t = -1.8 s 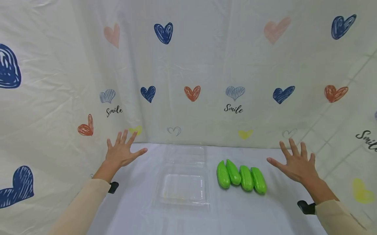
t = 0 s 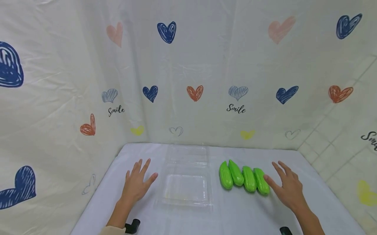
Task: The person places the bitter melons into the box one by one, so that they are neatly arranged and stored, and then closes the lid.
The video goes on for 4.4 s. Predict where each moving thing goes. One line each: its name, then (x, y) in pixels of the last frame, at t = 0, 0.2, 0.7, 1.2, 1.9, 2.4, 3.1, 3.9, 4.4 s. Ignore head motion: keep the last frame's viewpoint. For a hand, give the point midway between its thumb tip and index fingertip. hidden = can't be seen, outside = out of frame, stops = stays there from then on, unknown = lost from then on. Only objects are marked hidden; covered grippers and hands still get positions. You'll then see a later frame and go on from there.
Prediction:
green bitter melon: (262, 181) (262, 181) (262, 181) (262, 181) (262, 181) (262, 181) (262, 180) (262, 175) (258, 172)
left hand: (157, 168) (158, 166) (161, 164) (164, 167) (167, 169) (167, 171) (168, 174) stops
right hand: (276, 169) (276, 169) (274, 166) (273, 168) (270, 172) (270, 174) (270, 174) (270, 170) (266, 167)

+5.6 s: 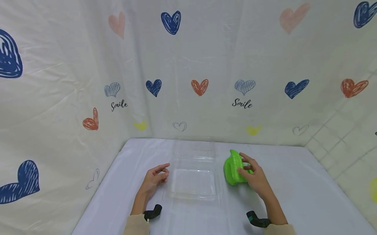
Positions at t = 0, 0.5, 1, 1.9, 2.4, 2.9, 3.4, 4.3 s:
green bitter melon: (237, 166) (229, 167) (219, 169) (202, 174) (191, 172) (184, 174) (180, 177) (177, 178)
right hand: (245, 161) (236, 162) (226, 166) (209, 169) (198, 167) (189, 169) (186, 171) (184, 174)

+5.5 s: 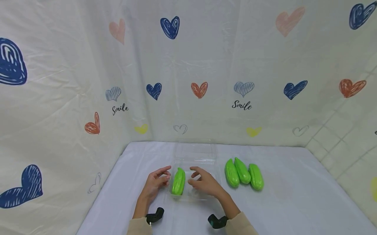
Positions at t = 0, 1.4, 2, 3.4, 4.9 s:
right hand: (193, 176) (252, 159) (265, 160) (261, 170) (265, 168)

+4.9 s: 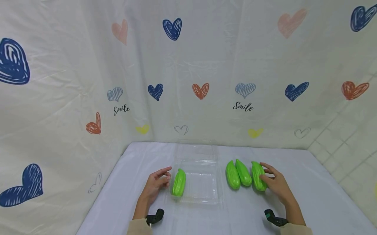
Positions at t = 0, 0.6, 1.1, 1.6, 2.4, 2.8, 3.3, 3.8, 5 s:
green bitter melon: (259, 176) (257, 175) (256, 172) (253, 170) (244, 168) (239, 168) (228, 170) (219, 172) (203, 177)
right hand: (266, 170) (264, 169) (263, 166) (261, 164) (253, 161) (247, 161) (236, 163) (225, 167) (210, 172)

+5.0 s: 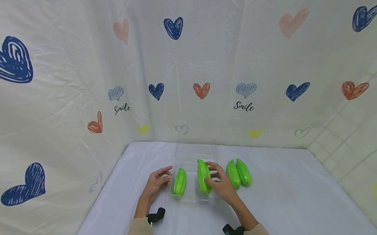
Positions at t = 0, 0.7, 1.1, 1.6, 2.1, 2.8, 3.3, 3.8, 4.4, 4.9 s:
green bitter melon: (204, 176) (196, 175) (194, 178) (193, 181) (191, 183) stops
right hand: (210, 171) (202, 170) (200, 172) (198, 175) (197, 176) (196, 177) (200, 174) (219, 166) (245, 158) (253, 159)

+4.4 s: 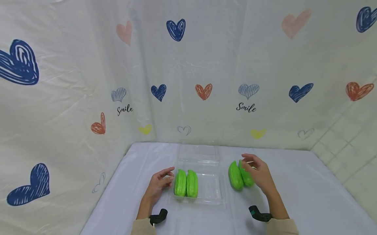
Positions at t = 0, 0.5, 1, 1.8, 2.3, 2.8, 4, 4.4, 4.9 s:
green bitter melon: (246, 174) (246, 174) (246, 174) (246, 173) (246, 173) (247, 170) (248, 166) (243, 164) (234, 165)
right hand: (248, 160) (255, 161) (255, 167) (251, 170) (251, 171) (254, 168) (255, 164) (250, 161) (240, 162)

